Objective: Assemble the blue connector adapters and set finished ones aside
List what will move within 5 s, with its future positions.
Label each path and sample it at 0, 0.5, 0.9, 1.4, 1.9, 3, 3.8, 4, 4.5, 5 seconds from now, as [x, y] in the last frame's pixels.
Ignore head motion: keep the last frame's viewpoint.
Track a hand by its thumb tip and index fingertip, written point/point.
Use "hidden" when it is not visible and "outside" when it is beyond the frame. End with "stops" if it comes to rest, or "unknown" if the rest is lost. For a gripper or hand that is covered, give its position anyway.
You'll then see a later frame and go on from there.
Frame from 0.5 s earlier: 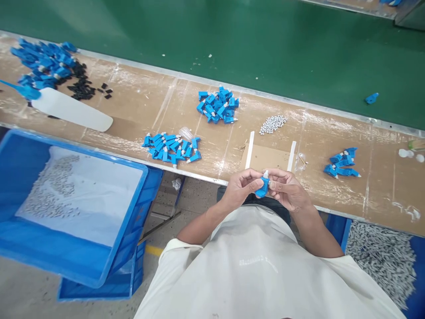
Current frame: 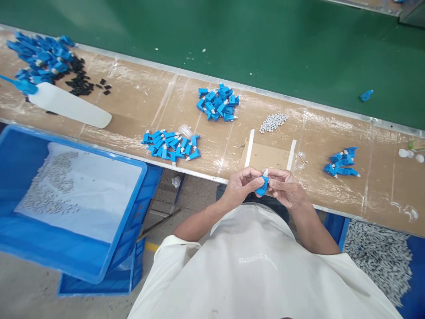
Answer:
blue connector adapter with white tip: [262, 185] [261, 168] [223, 94] hidden hidden hidden hidden hidden hidden hidden
blue connector adapter with white tip: [367, 95] [367, 95] [367, 95] [367, 95] [353, 81] [303, 166] [252, 168] [251, 168] [252, 170] [269, 178]
thin applicator stick: hidden hidden hidden hidden hidden hidden [277, 169] [276, 169] [276, 170] [289, 172]
left hand: [264, 180]/[261, 181] [264, 159]/[259, 162] [221, 89]/[223, 92] [238, 106]/[235, 96] [192, 71]/[191, 72] [285, 160]/[291, 152] [250, 164]/[250, 164] [250, 164]/[249, 164] [253, 167]/[253, 165] [268, 174]/[267, 178]
right hand: [270, 183]/[262, 174] [277, 177]/[268, 166] [311, 186]/[300, 180] [352, 118]/[348, 122] [343, 86]/[340, 90] [299, 156]/[281, 158] [276, 168]/[274, 170] [277, 168]/[275, 170] [280, 168]/[280, 172] [301, 170]/[299, 171]

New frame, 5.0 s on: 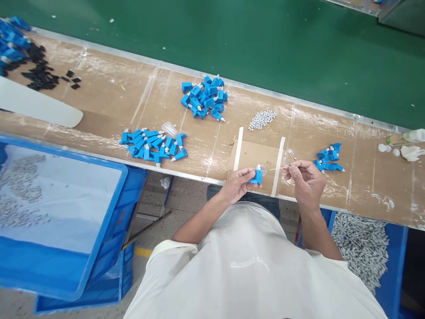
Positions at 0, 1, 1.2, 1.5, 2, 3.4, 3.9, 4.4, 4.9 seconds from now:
blue connector adapter with white tip: [256, 176] [256, 180] [256, 180] [256, 180] [249, 176] [246, 179] [244, 174] [251, 176] [254, 183]
thin applicator stick: [278, 169] [268, 178] [268, 178] [268, 178] [271, 170] hidden hidden hidden hidden
small grey insert: hidden hidden hidden hidden hidden hidden [260, 131] [266, 170] [263, 179]
left hand: [257, 171]/[257, 176] [258, 175]/[260, 177] [258, 176]/[261, 177] [258, 175]/[260, 177] [251, 172]/[251, 175] [247, 180]/[251, 176] [247, 174]/[249, 171] [251, 176]/[252, 170] [254, 180]/[254, 178]
right hand: [290, 167]/[288, 167] [273, 182]/[270, 183] [275, 182]/[270, 182] [274, 181]/[269, 181] [278, 170]/[277, 170] [254, 130]/[254, 133] [255, 133]/[259, 134] [269, 166]/[268, 166] [265, 180]/[264, 179]

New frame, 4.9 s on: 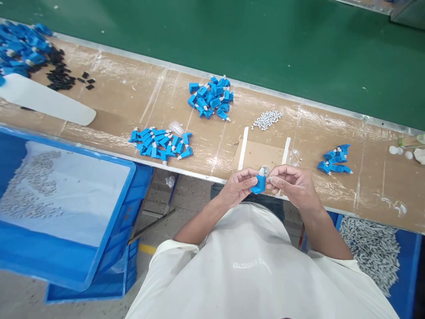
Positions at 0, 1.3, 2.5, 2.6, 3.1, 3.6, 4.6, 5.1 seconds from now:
blue connector adapter with white tip: [259, 183] [256, 185] [197, 88] [197, 94] hidden hidden hidden hidden
blue connector adapter with white tip: hidden hidden hidden hidden [325, 170] [329, 155] [251, 165] [249, 167]
left hand: [259, 180]/[258, 177] [258, 179]/[254, 184] [201, 89]/[206, 93] [202, 96]/[206, 97] [260, 159]/[258, 159] [281, 169]/[275, 170] [253, 162]/[255, 157] [251, 165]/[253, 157]
right hand: [270, 180]/[269, 179] [269, 184]/[271, 182] [288, 189]/[275, 180] [295, 189]/[283, 180] [321, 167]/[320, 165] [328, 153]/[326, 156] [269, 170]/[269, 166] [268, 169]/[264, 169]

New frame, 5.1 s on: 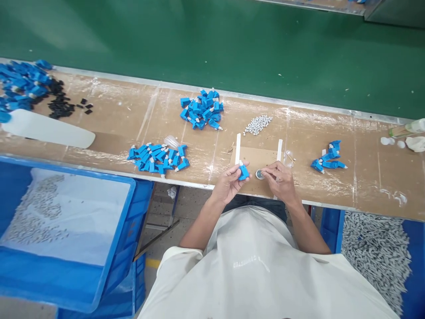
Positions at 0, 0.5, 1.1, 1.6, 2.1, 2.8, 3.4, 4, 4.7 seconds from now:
blue connector adapter with white tip: [243, 172] [255, 175] [260, 184] [259, 184] [254, 181] [230, 165] [232, 164] [236, 165] [257, 187]
thin applicator stick: [264, 172] [273, 170] [271, 178] [269, 180] [272, 173] hidden hidden hidden hidden
small grey insert: hidden hidden hidden hidden hidden hidden hidden [259, 155] [271, 181]
left hand: [245, 170]/[246, 162] [255, 173]/[254, 171] [261, 181]/[262, 179] [260, 180]/[261, 179] [255, 178]/[254, 174] [231, 162]/[229, 160] [233, 160]/[233, 161] [236, 161]/[236, 161] [260, 181]/[260, 180]
right hand: [263, 172]/[258, 172] [283, 166]/[281, 165] [281, 175]/[275, 177] [277, 178]/[271, 180] [280, 173]/[277, 172] [264, 147]/[261, 146] [246, 135]/[247, 138] [257, 153]/[259, 153] [271, 182]/[269, 181]

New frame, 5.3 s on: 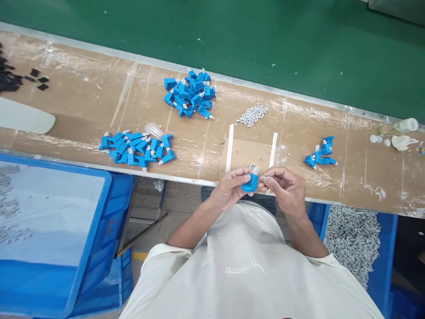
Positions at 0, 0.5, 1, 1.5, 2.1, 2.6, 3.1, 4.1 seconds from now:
blue connector adapter with white tip: [251, 182] [250, 186] [250, 187] [249, 187] [247, 184] [250, 191] [251, 197] [181, 79]
left hand: [254, 177]/[252, 177] [254, 179]/[251, 180] [255, 179]/[250, 181] [255, 181]/[249, 183] [252, 178]/[247, 182] [253, 184]/[247, 191] [252, 191]/[253, 193] [187, 86]/[183, 88]
right hand: [264, 177]/[264, 178] [262, 184]/[259, 183] [261, 185]/[256, 184] [261, 185]/[253, 189] [265, 182]/[270, 178] [257, 191]/[249, 183] [266, 196]/[250, 181] [268, 185]/[271, 193]

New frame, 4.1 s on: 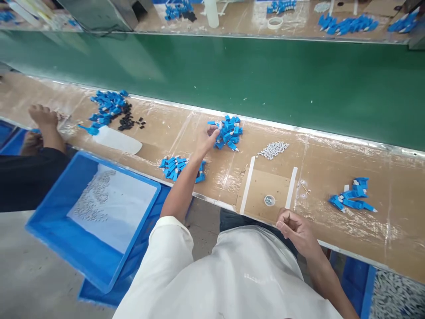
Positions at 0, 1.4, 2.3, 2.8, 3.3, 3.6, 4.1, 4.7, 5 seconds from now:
blue connector adapter with white tip: hidden outside outside [391, 164] [268, 282] [245, 294] [266, 286] [261, 285] [251, 261]
left hand: [220, 130]/[217, 130] [250, 139]/[249, 130] [254, 193]/[261, 184] [299, 191]/[300, 181] [283, 219]/[281, 206] [267, 241]/[272, 238] [261, 234]/[268, 236] [270, 261]/[278, 247] [266, 239]/[267, 228]
right hand: [277, 222]/[282, 231] [359, 184]/[361, 182] [414, 150]/outside [363, 160]/[344, 165] [300, 231]/[290, 219] [266, 254]/[258, 254] [276, 250]/[273, 242] [274, 237]/[273, 239] [273, 243]/[267, 232]

